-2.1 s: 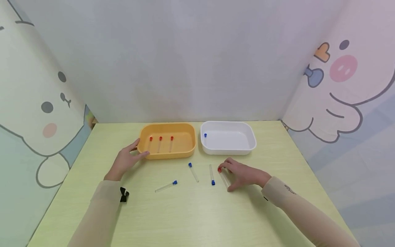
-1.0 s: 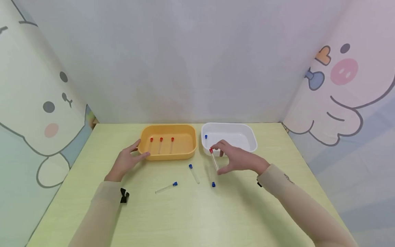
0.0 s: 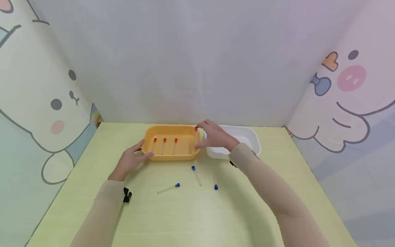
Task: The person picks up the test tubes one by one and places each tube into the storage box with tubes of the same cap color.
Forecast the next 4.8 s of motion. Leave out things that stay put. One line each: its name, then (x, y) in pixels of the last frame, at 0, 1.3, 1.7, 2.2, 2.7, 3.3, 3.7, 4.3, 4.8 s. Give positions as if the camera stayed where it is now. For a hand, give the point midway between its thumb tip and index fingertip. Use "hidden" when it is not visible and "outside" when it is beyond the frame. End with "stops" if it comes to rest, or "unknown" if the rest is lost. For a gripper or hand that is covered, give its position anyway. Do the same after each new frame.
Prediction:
red-capped test tube: (196, 137) (185, 145) (185, 145) stops
left hand: (146, 147) (146, 147) (146, 147) (146, 147) (146, 147) (146, 147) (146, 146) (153, 142) (160, 147)
right hand: (194, 138) (185, 146) (184, 147) (185, 148) (184, 147) (186, 140) (194, 135) (217, 131) (234, 131)

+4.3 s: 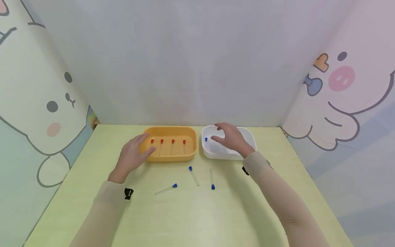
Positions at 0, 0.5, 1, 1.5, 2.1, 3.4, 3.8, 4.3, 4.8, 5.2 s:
blue-capped test tube: (166, 189) (166, 189) (166, 189) (166, 189) (166, 189) (170, 187) (168, 189) (172, 188) (190, 177) (200, 161)
left hand: (149, 143) (157, 148) (166, 165) (169, 182) (171, 190) (175, 188) (170, 192) (173, 191) (192, 179) (202, 162)
right hand: (214, 132) (230, 131) (247, 133) (254, 137) stops

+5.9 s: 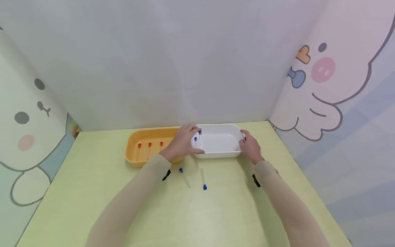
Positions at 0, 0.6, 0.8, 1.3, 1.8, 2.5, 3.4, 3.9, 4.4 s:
left hand: (203, 142) (210, 139) (211, 140) (209, 144) (208, 145) (208, 144) (206, 137) (204, 143) (192, 153)

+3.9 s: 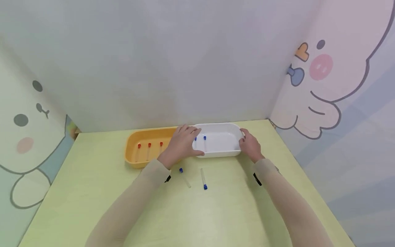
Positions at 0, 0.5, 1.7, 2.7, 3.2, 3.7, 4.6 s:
blue-capped test tube: (185, 178) (185, 178) (185, 177) (195, 171) (203, 155) (208, 142) (214, 137)
left hand: (202, 143) (191, 153) (185, 179) (197, 172) (205, 157) (210, 142) (216, 137)

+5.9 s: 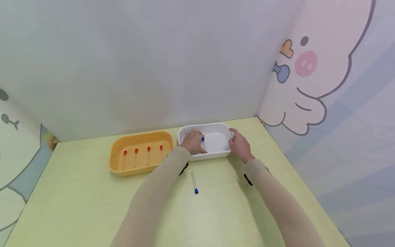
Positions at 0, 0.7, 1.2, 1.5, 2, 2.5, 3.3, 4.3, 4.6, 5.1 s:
left hand: (206, 145) (205, 145) (202, 140) (197, 137) (190, 132) (186, 136) (194, 165) (193, 188) (194, 188) (196, 188)

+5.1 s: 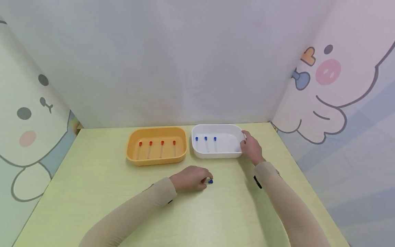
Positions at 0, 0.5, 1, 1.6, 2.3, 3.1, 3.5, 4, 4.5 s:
blue-capped test tube: (202, 180) (202, 184) (200, 184) (201, 185) (214, 171) (227, 144) (232, 140) (227, 141) (227, 143)
left hand: (208, 185) (210, 185) (206, 187) (203, 189) (218, 174) (231, 144) (235, 141) (231, 142) (231, 144)

